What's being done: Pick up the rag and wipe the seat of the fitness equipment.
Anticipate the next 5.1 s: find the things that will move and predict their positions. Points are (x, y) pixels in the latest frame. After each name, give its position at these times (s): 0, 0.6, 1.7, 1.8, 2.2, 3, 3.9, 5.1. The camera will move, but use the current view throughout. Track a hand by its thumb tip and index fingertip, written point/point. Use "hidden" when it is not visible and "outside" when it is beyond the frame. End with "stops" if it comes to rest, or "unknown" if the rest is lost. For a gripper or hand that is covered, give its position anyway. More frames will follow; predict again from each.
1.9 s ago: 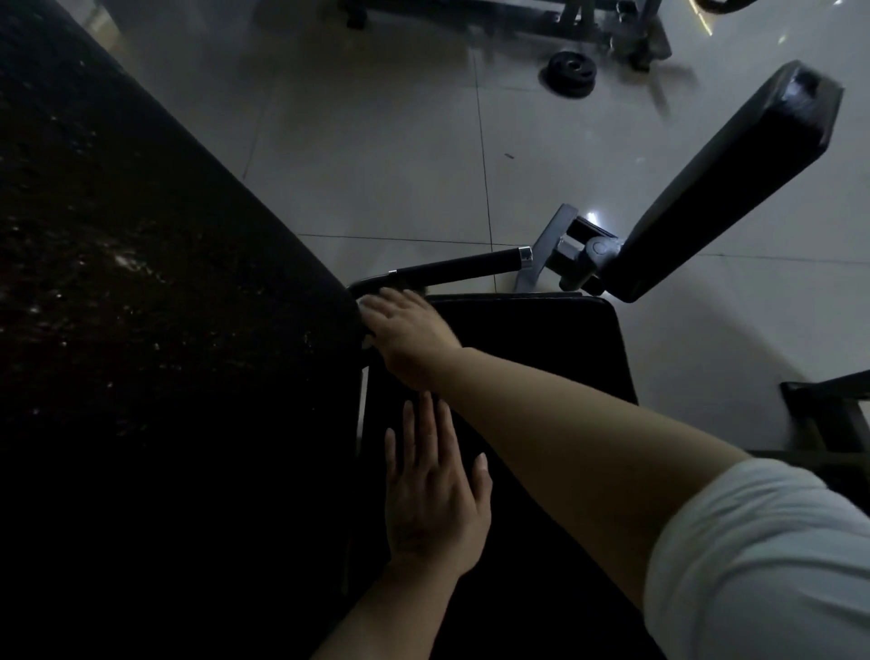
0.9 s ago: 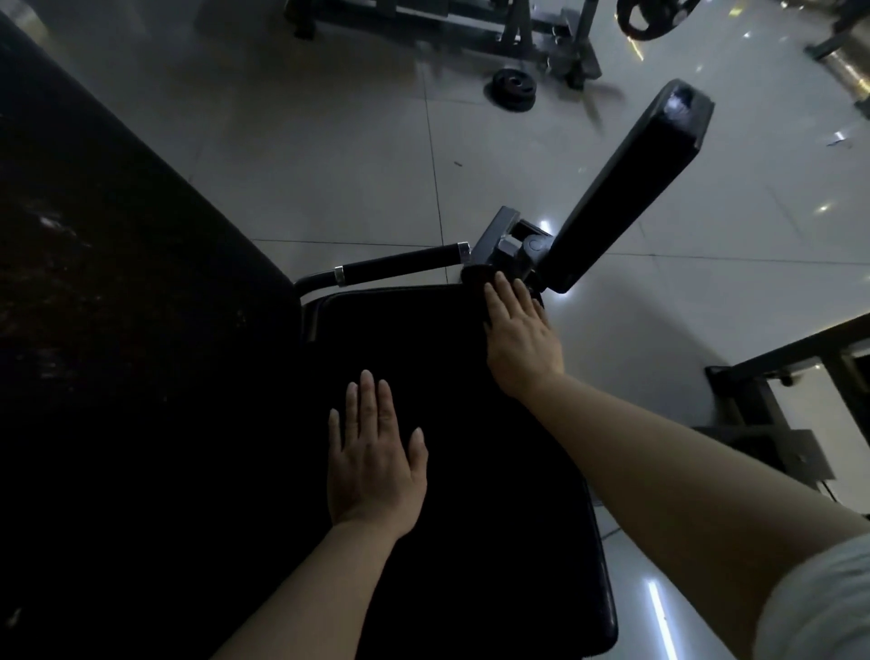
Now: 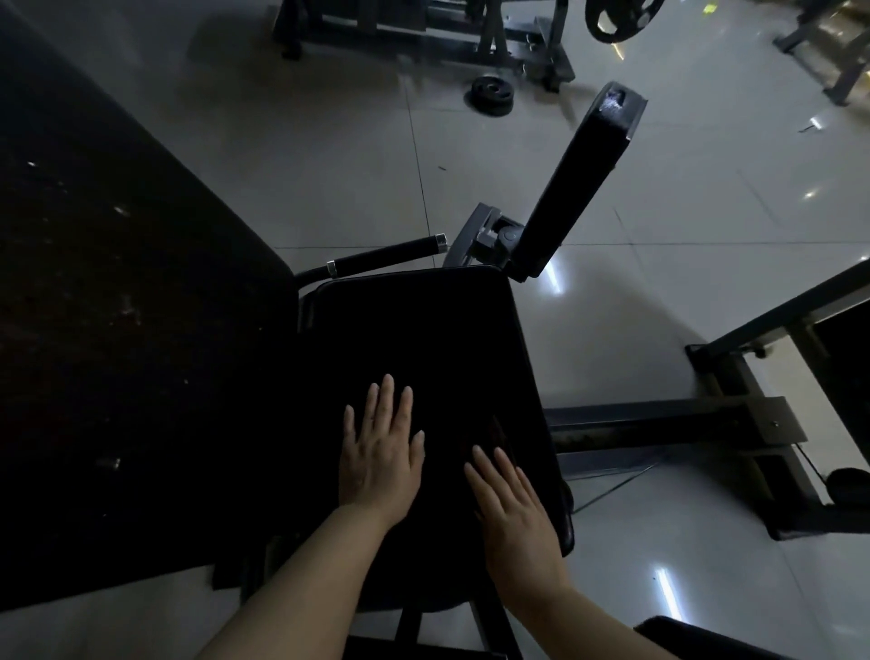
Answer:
dark rag: (495, 457) (500, 483) outside outside outside hidden outside outside
left hand: (418, 430)/(401, 385) (472, 494)/(468, 409) unknown
right hand: (472, 518)/(465, 467) (503, 486)/(491, 437) unknown

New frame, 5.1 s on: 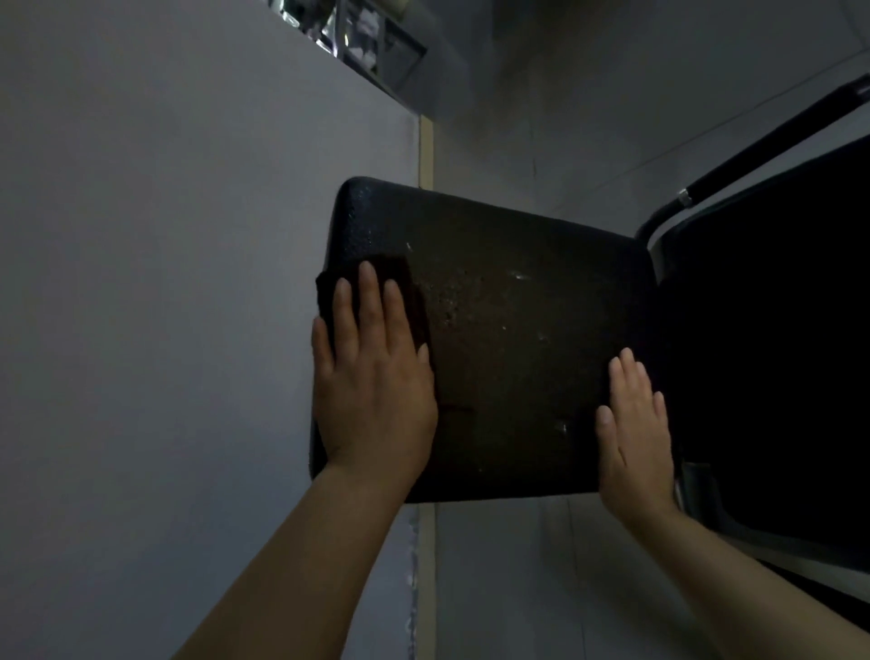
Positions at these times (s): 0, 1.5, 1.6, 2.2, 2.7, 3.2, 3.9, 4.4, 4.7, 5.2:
dark rag: (372, 310) (413, 275) (430, 355) (457, 237) (457, 290) (467, 401) (506, 310) (521, 282) (508, 315) (506, 238)
left hand: (419, 342)/(382, 284) (464, 319)/(440, 250) (477, 415)/(450, 342) (498, 277)/(474, 212) (502, 321)/(475, 253) (515, 458)/(478, 390) (553, 347)/(529, 278) (559, 311)/(542, 248) (551, 355)/(529, 286) (548, 267)/(533, 206)

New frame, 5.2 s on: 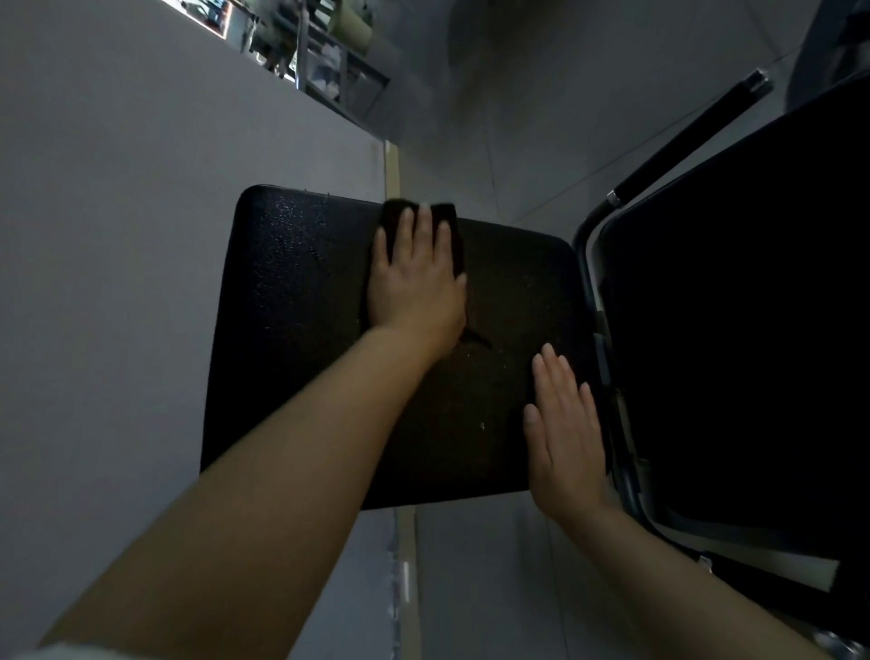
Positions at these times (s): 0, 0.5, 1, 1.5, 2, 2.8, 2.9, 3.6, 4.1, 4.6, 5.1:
dark rag: (419, 241) (463, 362) (462, 407) (469, 392) (492, 242) (509, 243) (516, 285) (537, 281) (462, 254) (539, 238) (593, 398)
left hand: (462, 266)/(443, 207) (509, 406)/(489, 338) (513, 464)/(489, 381) (392, 396)/(365, 335) (396, 397)/(366, 335) (396, 398)/(378, 341) (396, 400)/(379, 346) (377, 420)/(370, 358) (384, 409)/(374, 358) (384, 408)/(376, 355) (386, 407)/(380, 348)
right hand: (529, 400)/(537, 355) (534, 402)/(540, 356) (521, 417)/(522, 363) (440, 417)/(469, 373) (470, 250)/(486, 209) (487, 250)/(501, 212) (496, 302)/(509, 256) (522, 293)/(533, 251) (446, 267)/(447, 219) (528, 253)/(539, 215) (570, 425)/(602, 373)

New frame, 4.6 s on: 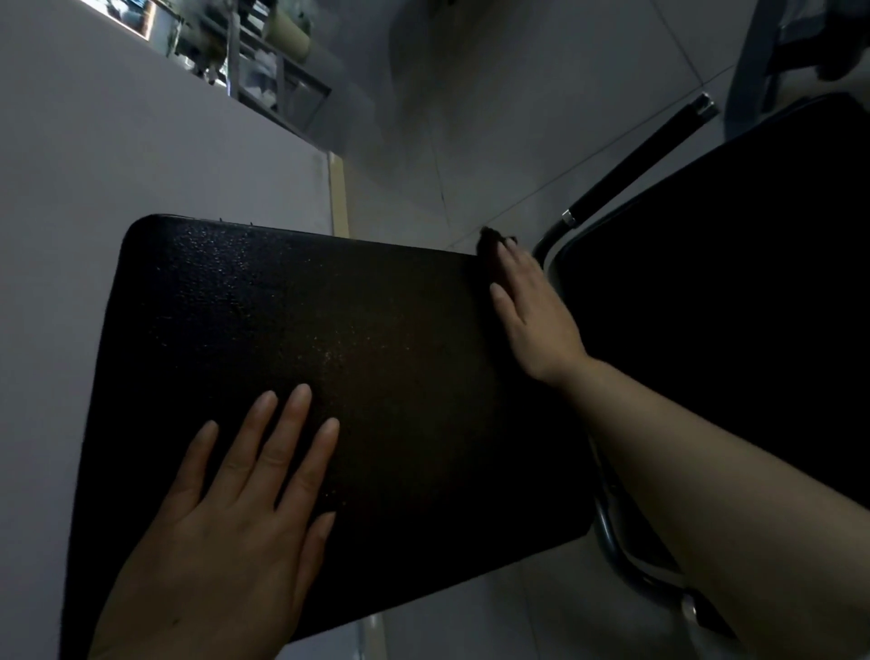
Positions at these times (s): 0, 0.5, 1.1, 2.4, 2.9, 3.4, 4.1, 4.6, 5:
dark rag: (500, 265) (571, 447) (545, 308) (563, 430) (475, 251) (437, 249) (156, 215) (146, 287) (165, 426)
left hand: (329, 495)/(318, 419) (332, 492)/(323, 411) (334, 490)/(322, 410) (338, 494)/(321, 418) (331, 491)/(325, 409) (335, 518)/(331, 424) (357, 496)/(328, 396) (256, 549)/(292, 520) (71, 570)/(116, 539)
right hand: (489, 283)/(498, 240) (549, 481)/(578, 416) (529, 314)/(553, 276) (542, 459)/(561, 395) (474, 243)/(478, 230) (440, 239)/(443, 243) (155, 219)/(149, 184) (157, 327)/(130, 275) (167, 492)/(163, 407)

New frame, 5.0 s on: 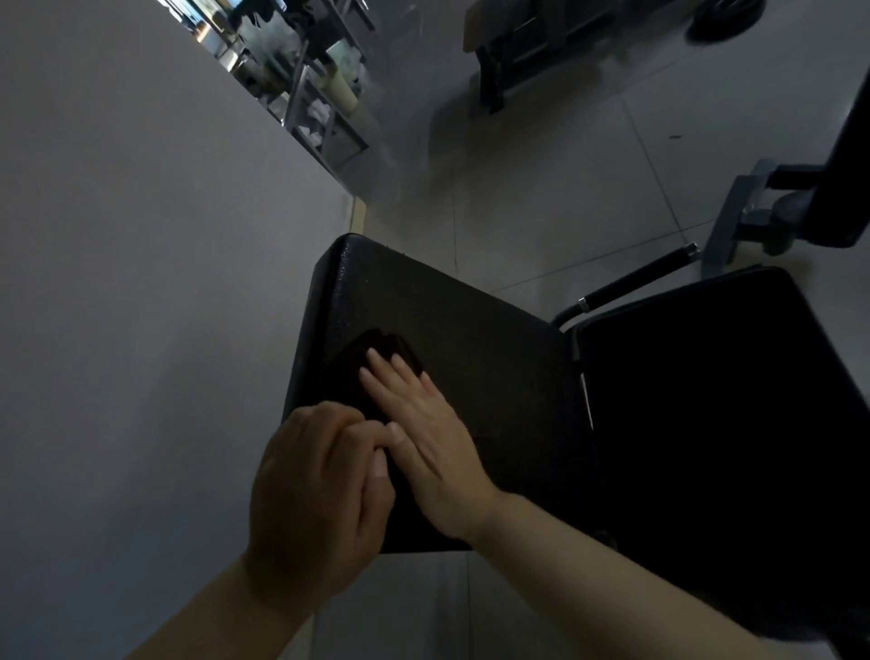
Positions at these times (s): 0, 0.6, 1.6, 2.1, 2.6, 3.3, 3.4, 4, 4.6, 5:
dark rag: (378, 373) (405, 396) (366, 285) (338, 402) (322, 488) (340, 490) (362, 487) (456, 480) (538, 483) (561, 493)
left hand: (379, 433)/(376, 429) (476, 427)/(411, 365) (421, 312)/(371, 236) (405, 430)/(328, 355) (391, 526)/(330, 451) (398, 542)/(368, 458) (405, 539)/(386, 459) (478, 527)/(481, 461) (575, 533)/(570, 469) (583, 574)/(584, 456)
right hand: (386, 414)/(365, 363) (510, 417)/(492, 381) (496, 436)/(508, 390) (494, 437)/(509, 389) (493, 434)/(507, 389) (498, 432)/(509, 389) (498, 434)/(509, 389) (548, 442)/(529, 400) (585, 448)/(545, 407) (600, 486)/(571, 446)

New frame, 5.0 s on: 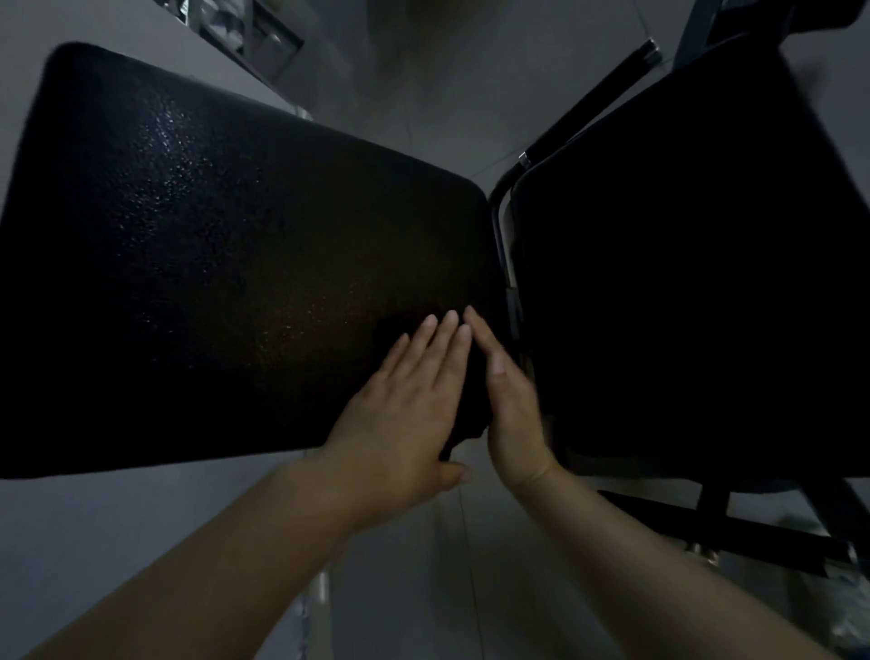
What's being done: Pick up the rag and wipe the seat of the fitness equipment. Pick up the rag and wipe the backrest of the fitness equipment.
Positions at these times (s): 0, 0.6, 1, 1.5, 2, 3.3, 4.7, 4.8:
dark rag: (442, 365) (489, 361) (491, 278) (486, 251) (464, 223) hidden hidden hidden
left hand: (479, 453)/(461, 313) (335, 335)/(284, 267) (341, 337)/(291, 265) (340, 330)/(296, 262) (327, 301)/(310, 233) unknown
right hand: (482, 347)/(462, 310) (462, 371)/(479, 324) (469, 279)/(483, 237) (469, 247)/(480, 206) (452, 214)/(464, 169) unknown

